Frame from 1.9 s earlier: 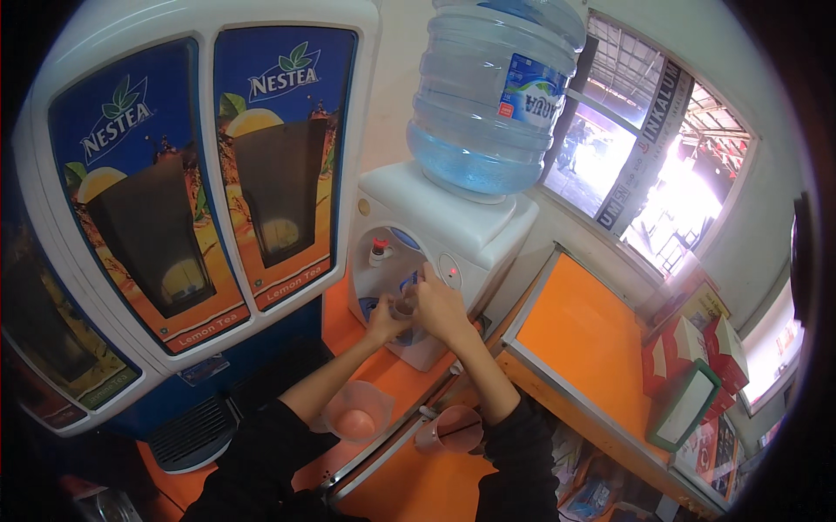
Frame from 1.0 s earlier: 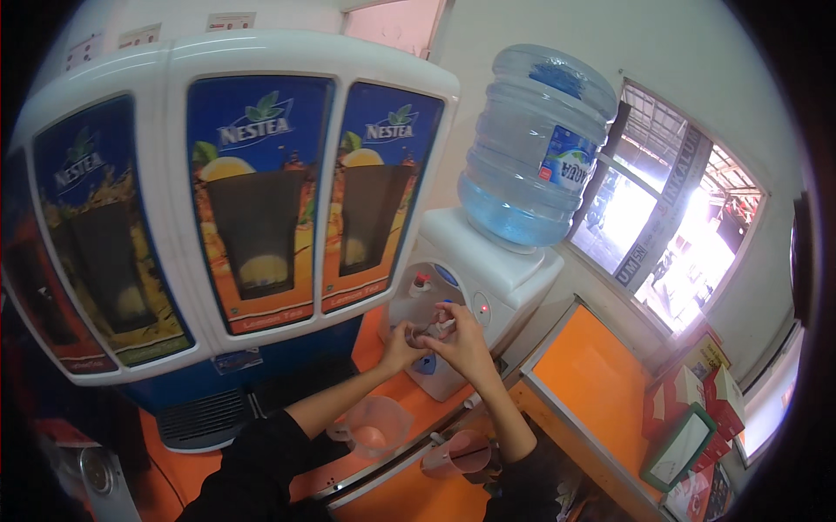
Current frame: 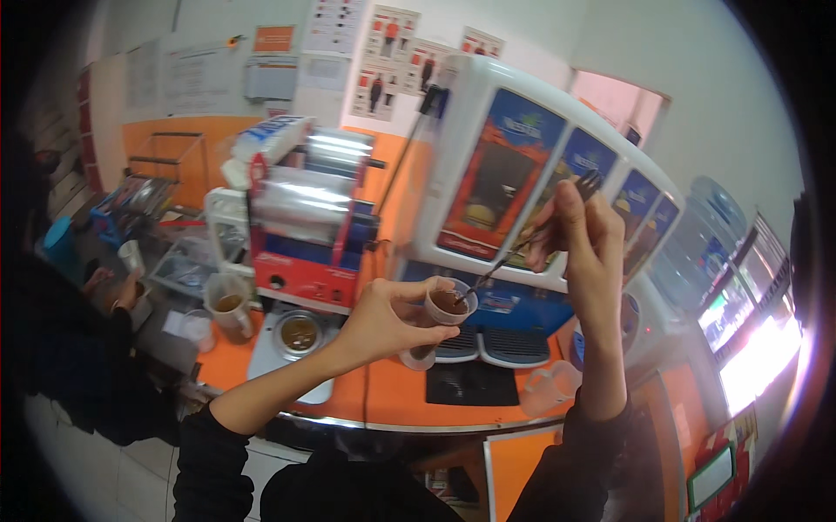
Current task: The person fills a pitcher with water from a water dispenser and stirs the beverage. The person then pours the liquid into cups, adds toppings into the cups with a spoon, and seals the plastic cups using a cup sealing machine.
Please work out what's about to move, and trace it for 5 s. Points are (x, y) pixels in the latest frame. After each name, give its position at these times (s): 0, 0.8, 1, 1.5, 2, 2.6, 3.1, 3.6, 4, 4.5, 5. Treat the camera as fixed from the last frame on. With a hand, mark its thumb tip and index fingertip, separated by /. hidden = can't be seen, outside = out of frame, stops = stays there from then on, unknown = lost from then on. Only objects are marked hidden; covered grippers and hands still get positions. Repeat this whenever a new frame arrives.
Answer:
small clear measuring cup: (449, 303) (182, 298) (181, 307) (165, 327) (150, 361) (178, 377) (191, 367) (193, 358) (190, 356) stops
long metal bar spoon with fork end: (525, 240) (157, 233) (163, 240) (148, 288) (127, 354) (154, 366) (163, 336) (192, 328) (223, 325) (237, 333) (238, 358)
plastic cup of ice and chocolate drink: (418, 355) (418, 355) (418, 355) (261, 342) (201, 331) (216, 363) stops
left hand: (454, 333)/(458, 287) (191, 320)/(184, 282) (190, 326)/(183, 290) (176, 337)/(166, 311) (164, 373)/(155, 351) (188, 388)/(179, 367) (202, 377)/(191, 358) (202, 368)/(192, 346) (201, 367)/(193, 341) (199, 366)/(195, 336) (196, 362)/(198, 337)
right hand: (570, 186)/(548, 222) (153, 196)/(169, 223) (153, 215)/(166, 240) (140, 279)/(146, 278) (203, 340)/(204, 333) (216, 369)/(214, 356) (152, 335)/(160, 333) (189, 323)/(190, 320) (240, 305)/(244, 305) (268, 320)/(272, 321) (261, 370)/(266, 365)

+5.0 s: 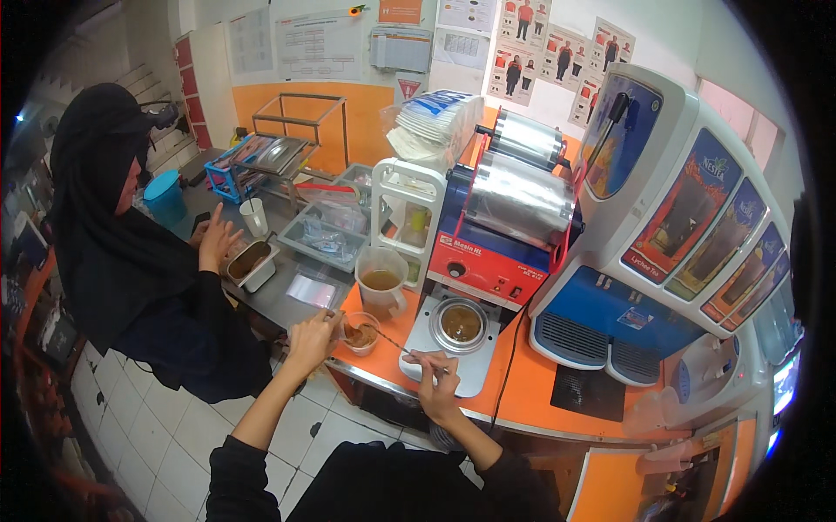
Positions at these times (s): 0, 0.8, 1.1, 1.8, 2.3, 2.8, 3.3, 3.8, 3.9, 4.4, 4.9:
small clear measuring cup: (327, 326) (332, 318) (326, 323) (657, 389) (706, 361) (699, 380) stops
long metal bar spoon with fork end: (396, 345) (391, 353) (423, 337) (646, 409) hidden hidden hidden hidden hidden hidden hidden
left hand: (333, 338)/(340, 313) (335, 323)/(351, 306) (337, 333)/(332, 307) (656, 408)/(664, 380) (702, 381)/(703, 365) (700, 388)/(700, 370) unknown
right hand: (420, 359)/(427, 355) (411, 376)/(418, 372) (472, 345)/(472, 343) (708, 397)/(712, 371) (722, 375)/(727, 358) (720, 371)/(720, 368) (716, 373)/(716, 371) stops

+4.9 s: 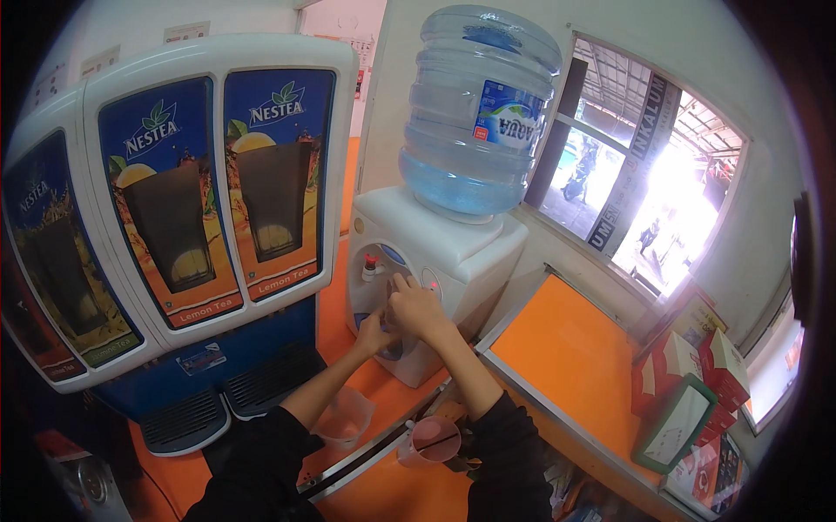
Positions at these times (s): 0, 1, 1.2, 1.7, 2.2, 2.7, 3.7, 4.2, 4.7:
small clear measuring cup: (391, 324) (368, 331) (344, 348) hidden hidden hidden hidden hidden hidden
left hand: (406, 332)/(389, 310) (395, 346)/(382, 327) (368, 361)/(357, 333) (95, 498)/(74, 441) unknown
right hand: (396, 312)/(401, 305) (355, 295)/(368, 277) (320, 273)/(338, 265) unknown

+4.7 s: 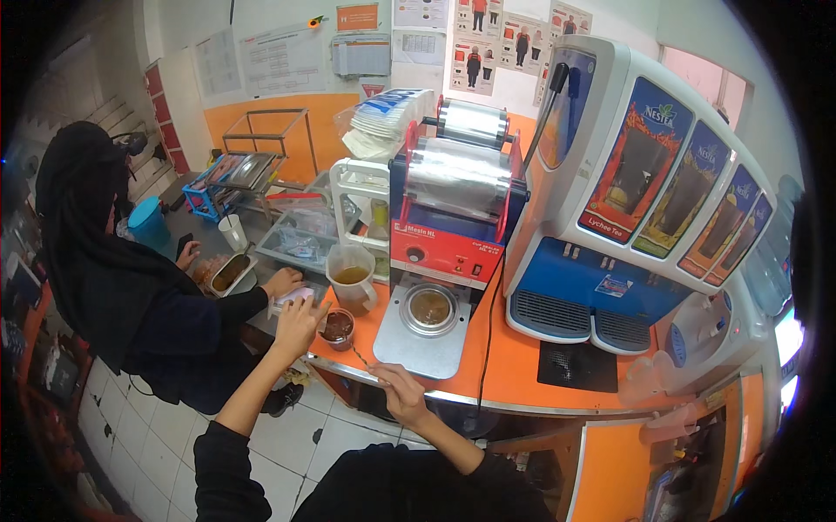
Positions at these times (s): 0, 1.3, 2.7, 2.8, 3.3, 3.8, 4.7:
small clear measuring cup: (308, 311) (548, 295) stops
long metal bar spoon with fork end: (364, 361) (594, 321) hidden hidden hidden hidden hidden
silver sliding tray of the cup sealer: (422, 330) (422, 330) (422, 336) (429, 328) (440, 302) (427, 289) hidden
black lever handle of the cup sealer: (558, 78) (558, 78) (558, 78) (558, 78) (558, 78) (558, 78) (581, 114)
left hand: (312, 324)/(329, 299) (557, 304)/(551, 279) (411, 376)/(406, 371) (413, 365)/(411, 359) (430, 307)/(428, 300) (436, 293)/(435, 289) (456, 288)/(453, 253)
right hand: (383, 375)/(375, 368) (606, 325)/(599, 323) (454, 137)/(457, 118) (434, 137)/(442, 131) (434, 166)/(441, 144) (419, 237)/(434, 195) (576, 114)/(583, 115)

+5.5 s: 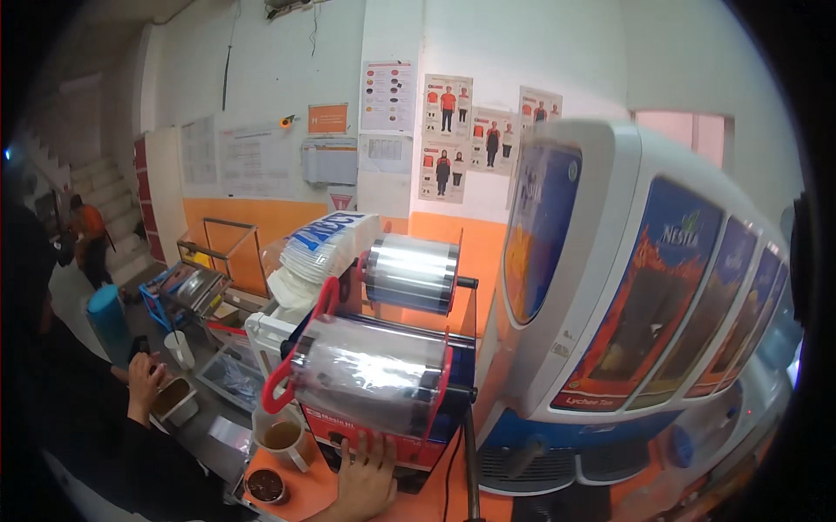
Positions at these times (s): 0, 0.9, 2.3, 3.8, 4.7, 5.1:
plastic cup of amber tea: hidden hidden hidden (374, 481) (357, 488) outside
silver sliding tray of the cup sealer: hidden hidden (377, 472) (362, 503) stops
black lever handle of the cup sealer: (474, 514) outside (529, 193) stops
large roll of sealing film with red knob: (370, 372) (370, 372) (385, 379) (368, 381) stops
left hand: (392, 478)/(391, 439) (392, 470)/(394, 430) (386, 496)/(376, 475) (345, 508)/(366, 501) unknown
right hand: outside outside (358, 359)/(376, 323) (359, 447)/(366, 394) (360, 511)/(385, 468) outside/(436, 500)

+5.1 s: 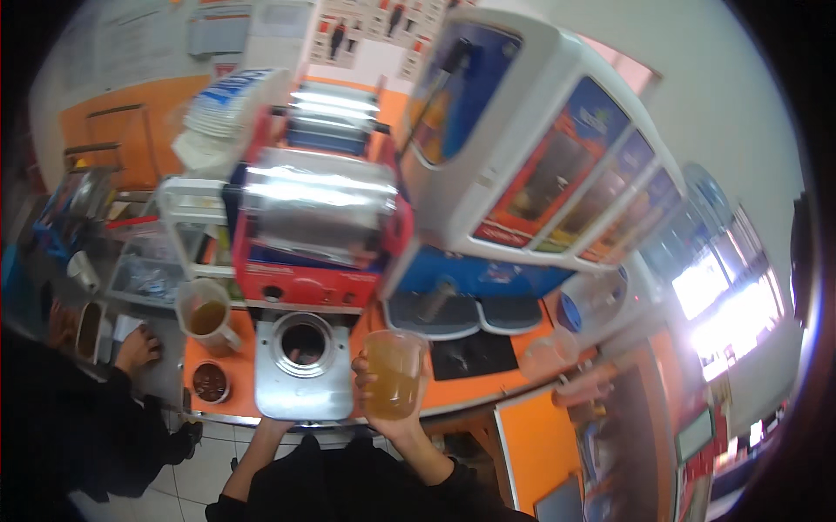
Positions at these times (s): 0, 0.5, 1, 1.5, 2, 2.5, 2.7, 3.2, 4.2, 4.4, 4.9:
plastic cup of ice and chocolate drink: (210, 382) (210, 382) (210, 382) (214, 386) (240, 369) (300, 340) (302, 341) (304, 342) (308, 311) hidden hidden
plastic cup of amber tea: (393, 373) (441, 370) (426, 376) stops
silver sliding tray of the cup sealer: (303, 368) (303, 368) (303, 368) (303, 368) (303, 368) (303, 368) (303, 368) (303, 368) (301, 338) (303, 330) (303, 319)
left hand: (275, 371)/(294, 359) (293, 399)/(308, 392) (292, 403)/(313, 400) (290, 421)/(305, 414) (310, 421)/(313, 420) (317, 424)/(321, 423) (318, 426)/(325, 423) (315, 428)/(324, 420) (300, 362)/(304, 362) (302, 339)/(307, 337) (302, 323)/(306, 318)
right hand: (430, 362)/(376, 345) (424, 374)/(451, 361) (369, 413)/(384, 402) (225, 402)/(193, 364) (251, 397)/(219, 337) (310, 363)/(301, 307) (308, 365)/(305, 310) (301, 358)/(318, 316) (458, 87)/(456, 89) (446, 54)/(444, 50) (454, 54)/(459, 55)

